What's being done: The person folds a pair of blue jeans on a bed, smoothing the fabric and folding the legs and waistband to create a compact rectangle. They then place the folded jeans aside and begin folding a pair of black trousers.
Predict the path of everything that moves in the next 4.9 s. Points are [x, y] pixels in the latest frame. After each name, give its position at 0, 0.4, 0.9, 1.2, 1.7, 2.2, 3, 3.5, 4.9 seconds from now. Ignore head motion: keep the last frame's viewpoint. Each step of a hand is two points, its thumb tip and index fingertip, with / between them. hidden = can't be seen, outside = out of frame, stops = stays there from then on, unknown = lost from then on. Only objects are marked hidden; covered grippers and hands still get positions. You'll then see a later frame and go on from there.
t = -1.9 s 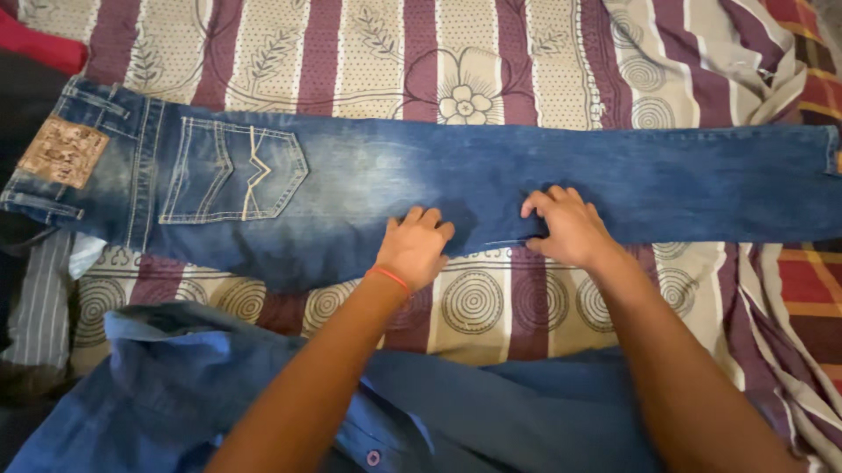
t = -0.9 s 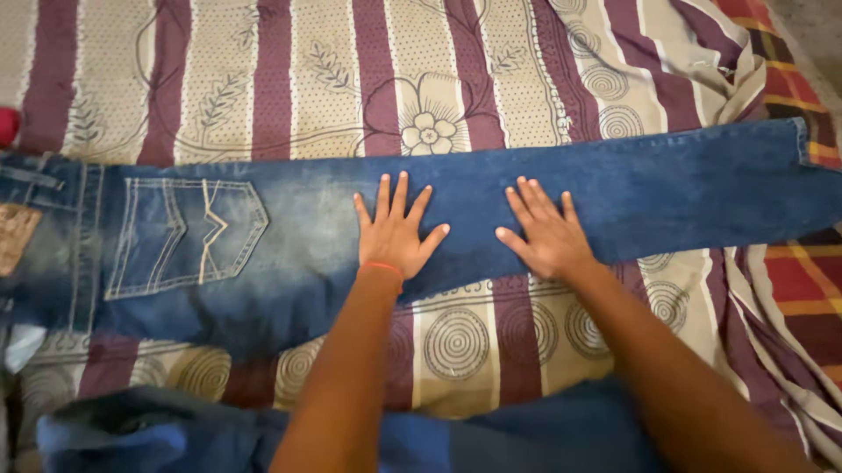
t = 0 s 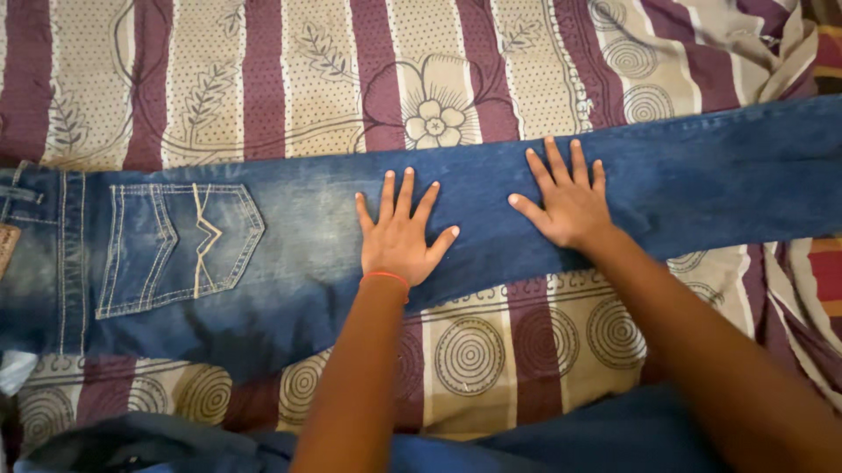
blue jeans: [388, 234] [410, 231] [427, 233] [428, 236] [422, 227] [425, 230] [460, 226] [457, 225] [467, 224]
left hand: [455, 231]/[433, 184] [513, 214]/[483, 171] [533, 225]/[512, 176] [531, 231]/[512, 176] [533, 229]/[516, 175] [532, 227]/[514, 173] [592, 229]/[580, 173] [590, 231]/[580, 174] [596, 222]/[585, 167]
right hand: [511, 201]/[532, 151] [506, 206]/[525, 156] [528, 214]/[550, 160] [608, 169]/[616, 148] [713, 159]/[720, 154] [651, 198]/[672, 164] [691, 185]/[722, 154] outside [792, 217]/outside

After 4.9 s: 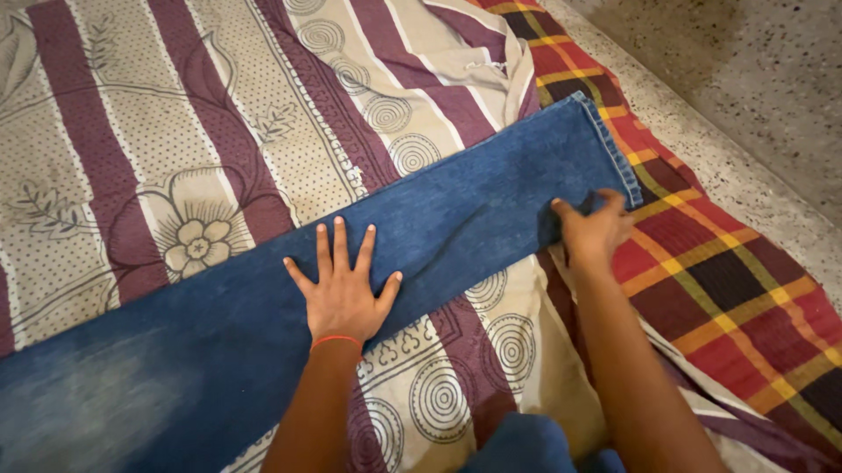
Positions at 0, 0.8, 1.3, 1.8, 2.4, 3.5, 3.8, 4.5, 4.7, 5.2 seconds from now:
blue jeans: [276, 322] [278, 331] [276, 326] [280, 320] [291, 323] [294, 310] [295, 312] [301, 307] [298, 306] [263, 314]
left hand: [398, 274]/[368, 226] [397, 275]/[368, 228] [394, 275]/[365, 227] [396, 273]/[366, 226] [326, 218]/[319, 215] [420, 252]/[403, 208] [420, 252]/[403, 210] [418, 254]/[402, 211] [416, 254]/[398, 209] [406, 253]/[384, 209]
right hand: [558, 206]/[605, 193] [606, 204]/[608, 185] [486, 195]/[495, 154] [484, 156]/[483, 155] [483, 153]/[483, 148] [576, 176]/[626, 160] [586, 181]/[588, 188] [567, 159]/[600, 141] [477, 216]/[458, 173] [435, 272]/[415, 233]

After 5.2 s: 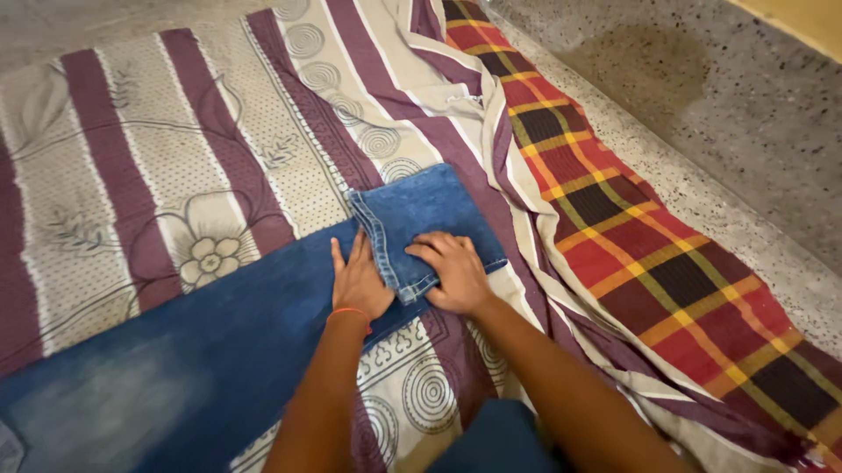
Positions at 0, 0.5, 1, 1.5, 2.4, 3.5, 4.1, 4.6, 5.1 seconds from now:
blue jeans: [270, 328] [244, 352] [241, 362] [241, 365] [236, 372] [235, 370] [234, 368] [237, 366] [229, 362]
left hand: [404, 269]/[382, 229] [385, 307]/[369, 267] [386, 305]/[372, 268] [385, 307]/[368, 267] [386, 303]/[361, 262] [383, 310]/[356, 263] [381, 311]/[366, 260] stops
right hand: [431, 287]/[412, 250] [412, 307]/[395, 276] [403, 322]/[398, 296] [427, 325]/[426, 307] [405, 247]/[408, 234] [394, 310]/[389, 289] [418, 290]/[406, 279] [469, 229]/[497, 210] [436, 264]/[449, 247]

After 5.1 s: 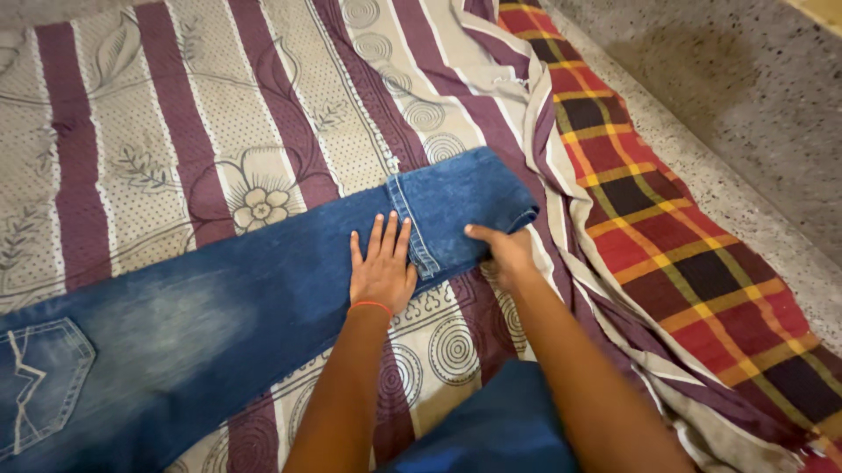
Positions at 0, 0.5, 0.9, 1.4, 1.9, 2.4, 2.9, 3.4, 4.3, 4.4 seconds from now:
blue jeans: [276, 300] [203, 338] [125, 373] [122, 380] [120, 371] [105, 380] [109, 364] [119, 357] [116, 362] [113, 366]
left hand: [413, 265]/[405, 220] [366, 261]/[374, 245] [175, 281]/[235, 265] [262, 287]/[254, 279] [271, 282]/[220, 264] [277, 306]/[221, 254] [292, 292]/[266, 246] [294, 289]/[267, 244] [316, 288]/[287, 248] [311, 271]/[276, 230]
right hand: [472, 231]/[485, 217] [390, 257]/[392, 216] [311, 344]/[284, 292] [384, 301]/[358, 273] [382, 308]/[371, 271] [368, 294]/[385, 243] [322, 288]/[331, 241] [317, 226]/[330, 181] [336, 281]/[345, 237] [337, 280]/[345, 236]

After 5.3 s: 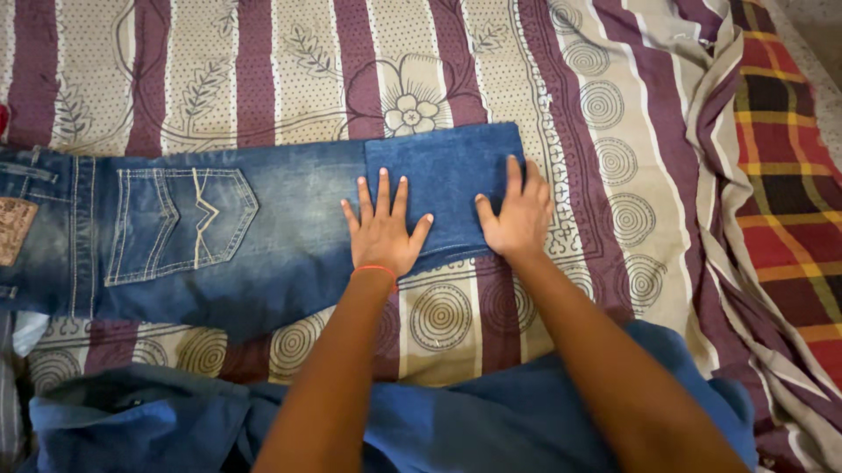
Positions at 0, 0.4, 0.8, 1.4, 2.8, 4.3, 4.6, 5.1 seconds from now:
blue jeans: [263, 230] [262, 234] [282, 243] [339, 255] [305, 247] [289, 245] [264, 240] [273, 231]
left hand: [431, 218]/[401, 178] [427, 225]/[399, 183] [451, 229]/[420, 189] [508, 250]/[492, 215] [305, 224]/[256, 189] [248, 185]/[214, 152] [140, 201]/[92, 183] [147, 214]/[112, 210]
right hand: [479, 197]/[515, 158] [504, 216]/[512, 196] [536, 204]/[551, 170] [557, 195]/[591, 123] [366, 270]/[383, 211] [400, 210]/[432, 159] [385, 220]/[415, 185] [375, 241]/[397, 195]

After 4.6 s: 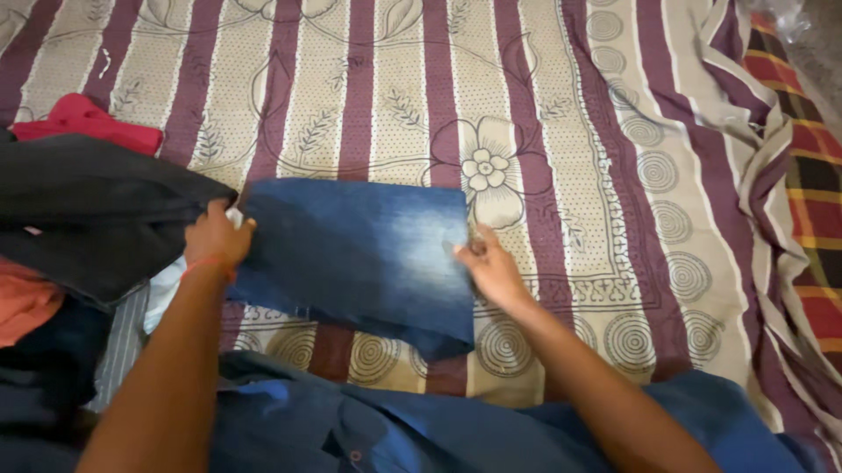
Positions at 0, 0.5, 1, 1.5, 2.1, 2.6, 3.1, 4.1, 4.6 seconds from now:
blue jeans: [353, 260] [362, 253] [454, 277] [449, 265] stops
left hand: [257, 222]/[222, 205] [263, 232]/[235, 227] [364, 265]/[331, 232] [418, 257]/[401, 216] [419, 257]/[401, 216] [448, 288]/[421, 246] [492, 275]/[472, 233] [457, 257]/[428, 214] [420, 266]/[394, 229]
right hand: [459, 249]/[483, 223] [449, 267]/[467, 230] [558, 279]/[573, 239] [443, 263]/[455, 219] [453, 239]/[465, 202] [478, 280]/[481, 244] stops

